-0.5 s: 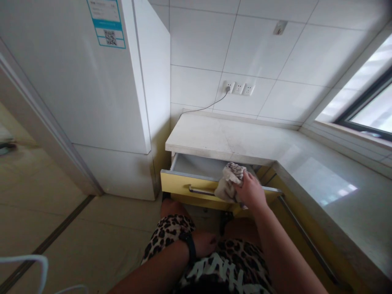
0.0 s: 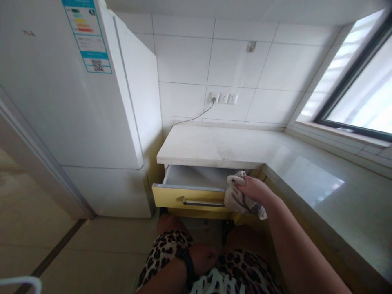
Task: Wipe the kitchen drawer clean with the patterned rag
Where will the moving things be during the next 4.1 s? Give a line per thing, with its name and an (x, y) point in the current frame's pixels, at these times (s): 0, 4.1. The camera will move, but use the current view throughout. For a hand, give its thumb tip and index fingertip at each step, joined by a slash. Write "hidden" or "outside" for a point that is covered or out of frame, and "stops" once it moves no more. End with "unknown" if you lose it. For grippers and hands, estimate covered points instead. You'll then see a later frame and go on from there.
patterned white rag: (241, 197) (175, 202)
right hand: (236, 185)/(241, 183) (174, 211)/(181, 191)

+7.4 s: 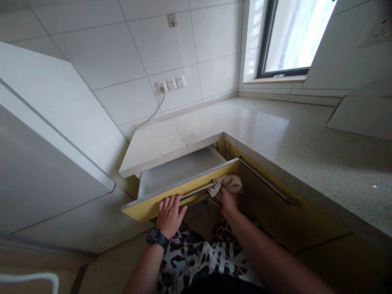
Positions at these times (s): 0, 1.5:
yellow kitchen drawer with metal handle: (184, 189) (178, 171)
left hand: (185, 206)/(183, 196) (177, 185)/(176, 176)

